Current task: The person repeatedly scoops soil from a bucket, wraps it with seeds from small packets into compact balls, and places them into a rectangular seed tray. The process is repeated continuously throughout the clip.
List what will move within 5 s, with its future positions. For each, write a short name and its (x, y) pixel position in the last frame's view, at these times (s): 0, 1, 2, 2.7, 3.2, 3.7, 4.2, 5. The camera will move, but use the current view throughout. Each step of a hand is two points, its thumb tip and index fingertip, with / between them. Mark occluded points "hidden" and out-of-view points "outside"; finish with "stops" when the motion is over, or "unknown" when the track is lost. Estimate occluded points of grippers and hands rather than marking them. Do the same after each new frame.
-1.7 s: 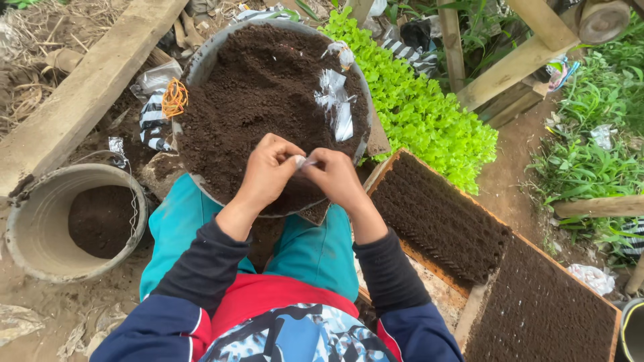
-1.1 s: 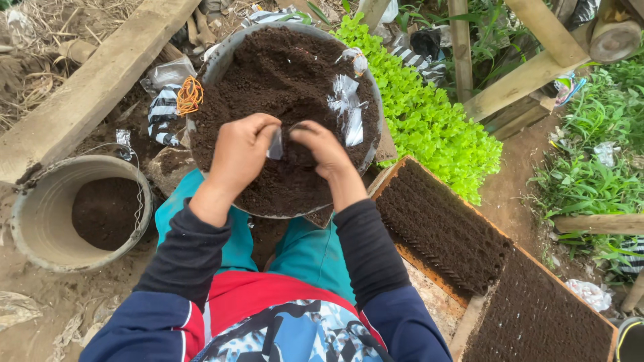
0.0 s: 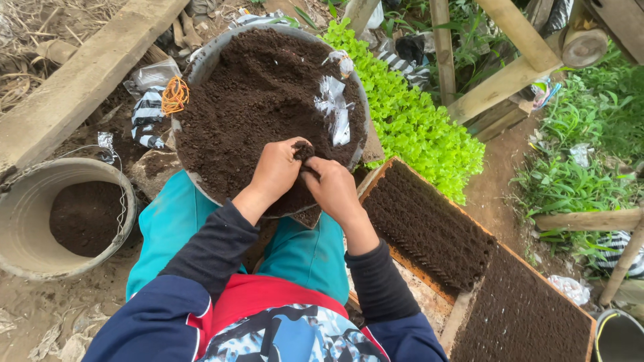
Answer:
small clear plastic seedling bag: (302, 154) (287, 157) (388, 226) hidden hidden hidden hidden hidden
small clear plastic seedling bag: hidden hidden hidden hidden (343, 124) (344, 131) (330, 149) (300, 161)
left hand: (295, 158)/(314, 150) (252, 129)/(289, 143) (317, 192)/(302, 182) (311, 187)/(303, 184) (310, 175)/(304, 178) (318, 151)/(318, 160) (302, 146)/(303, 154) (294, 160)/(296, 160)
right hand: (306, 175)/(303, 169) (310, 114)/(322, 106) (387, 227)/(395, 227) (382, 213)/(382, 208) (333, 145)/(341, 146) (347, 142)/(346, 137) (344, 148)/(348, 146) (310, 168)/(308, 161)

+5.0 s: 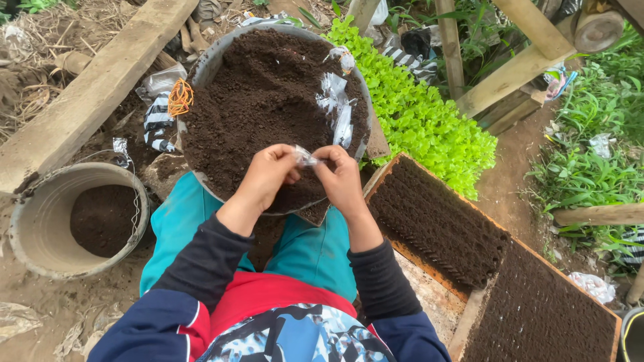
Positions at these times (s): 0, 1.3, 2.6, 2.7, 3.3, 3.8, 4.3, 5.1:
small clear plastic seedling bag: (305, 157) (292, 150) (281, 152) (282, 151) (294, 158) (302, 147) (398, 222) hidden
left hand: (299, 156)/(301, 156) (285, 156)/(293, 150) (270, 118)/(277, 132) (270, 121)/(276, 129) (266, 132)/(293, 142) (266, 126)/(295, 135) (313, 181)/(297, 173) (306, 175)/(296, 171)
right hand: (315, 164)/(312, 157) (311, 111)/(316, 96) (271, 176)/(282, 155) (273, 169)/(275, 155) (310, 116)/(320, 101) (304, 153)/(315, 137) (393, 222)/(401, 219) (390, 176)/(388, 172)

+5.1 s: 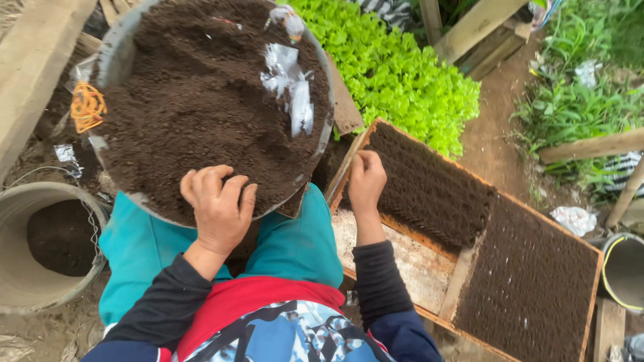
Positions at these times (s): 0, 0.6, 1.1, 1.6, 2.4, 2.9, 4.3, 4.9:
small clear plastic seedling bag: hidden (273, 137) (250, 156) (246, 152) (238, 155) (252, 156) (247, 176) (156, 147)
small clear plastic seedling bag: hidden (215, 186) (171, 202) (133, 201) (113, 188) (121, 192) (82, 222) (82, 222)
left hand: (255, 184)/(243, 181) (216, 161)/(224, 167) (244, 150)/(246, 159) (241, 149)/(241, 161) (236, 153)/(243, 161) (241, 158)/(237, 165) (231, 163)/(234, 155) (131, 133)/(138, 124)
right hand: (360, 157)/(356, 153) (286, 129)/(288, 130) (278, 143)/(279, 142) (242, 181)/(257, 142) (258, 167)/(252, 143) (257, 167)/(252, 164) (259, 186)/(257, 184) (201, 173)/(189, 156)

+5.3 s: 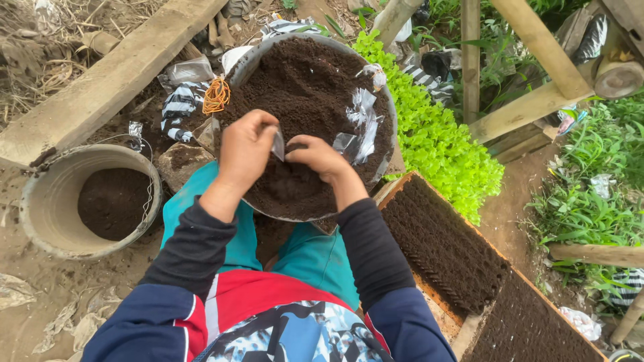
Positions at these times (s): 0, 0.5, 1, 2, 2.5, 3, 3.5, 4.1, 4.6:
small clear plastic seedling bag: (277, 144) (311, 169) (301, 135) (312, 154) (322, 156) (289, 147) (299, 156) (288, 148) (288, 154)
left hand: (272, 127)/(277, 123) (304, 165)/(316, 158) (291, 132)/(306, 128) (308, 159)/(318, 155) (316, 137)/(315, 136) (283, 112)/(289, 131) (274, 133)/(299, 142) (275, 119)/(284, 134) (274, 118)/(287, 141)
right hand: (287, 156)/(286, 146) (334, 118)/(339, 104) (332, 144)/(331, 138) (341, 130)/(346, 114) (322, 170)/(323, 162) (288, 159)/(289, 135) (327, 115)/(337, 108) (319, 151)/(302, 137) (309, 148)/(313, 136)

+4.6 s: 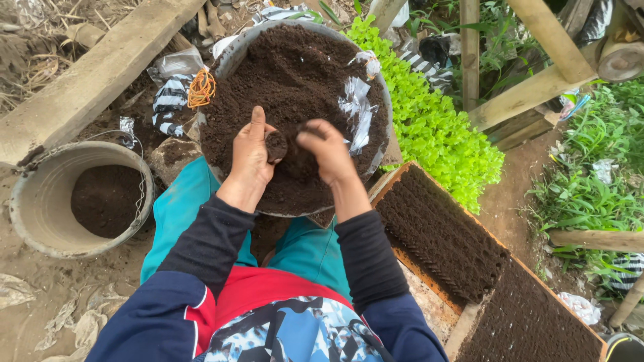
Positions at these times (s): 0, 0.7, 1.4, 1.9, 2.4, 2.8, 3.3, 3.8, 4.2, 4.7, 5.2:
small clear plastic seedling bag: (275, 146) (344, 145) (393, 233) hidden hidden hidden hidden hidden hidden hidden hidden
small clear plastic seedling bag: (335, 142) (335, 142) (335, 142) (335, 142) (325, 142) (316, 143) (304, 138) (292, 130) (273, 122) (311, 139) (316, 138)
left hand: (258, 108)/(273, 132) (285, 116)/(307, 128) (323, 176)/(315, 176) (316, 178)/(312, 177) (308, 167)/(303, 170) (301, 132)/(289, 123) (306, 135)/(308, 145) (289, 126)/(292, 121) (264, 101)/(275, 100) (303, 148)/(312, 142) (315, 148)/(333, 135)
right hand: (297, 139)/(301, 126) (347, 153)/(358, 142) (391, 234)/(392, 235) (388, 229)/(391, 224) (313, 159)/(322, 155) (326, 135)/(325, 132) (310, 144)/(309, 140) (299, 118)/(299, 108) (277, 142)/(277, 130) (344, 97)/(352, 83) (346, 130)/(343, 116)

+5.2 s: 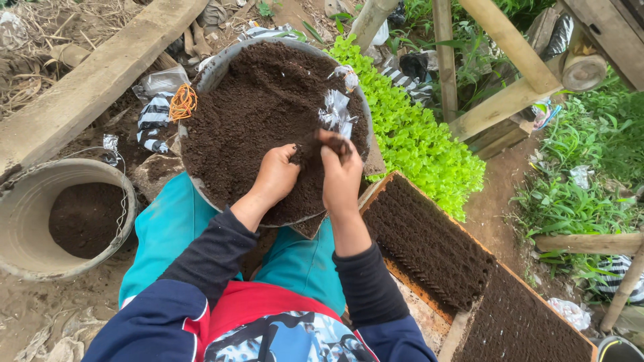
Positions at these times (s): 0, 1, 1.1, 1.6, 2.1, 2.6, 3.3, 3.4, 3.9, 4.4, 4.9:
small clear plastic seedling bag: (299, 156) (270, 159) (272, 161) (284, 160) (377, 181) (389, 250) hidden hidden hidden hidden hidden
small clear plastic seedling bag: hidden hidden hidden hidden hidden hidden hidden hidden (304, 156) (292, 164) (293, 176)
left hand: (298, 165)/(315, 152) (258, 121)/(269, 144) (247, 129)/(273, 145) (254, 128)/(279, 139) (283, 141)/(285, 153) (304, 187)/(291, 187) (295, 175)/(290, 175) (294, 173)/(287, 174) (248, 146)/(255, 154) (293, 162)/(292, 170) (293, 175)/(296, 169)
right hand: (326, 147)/(323, 134) (282, 164)/(284, 147) (301, 131)/(307, 121) (293, 129)/(305, 122) (375, 185)/(389, 180) (387, 253)/(388, 252) (357, 178)/(357, 177) (330, 175)/(335, 166) (310, 153)/(308, 148) (305, 163)/(306, 155) (293, 182)/(290, 178)

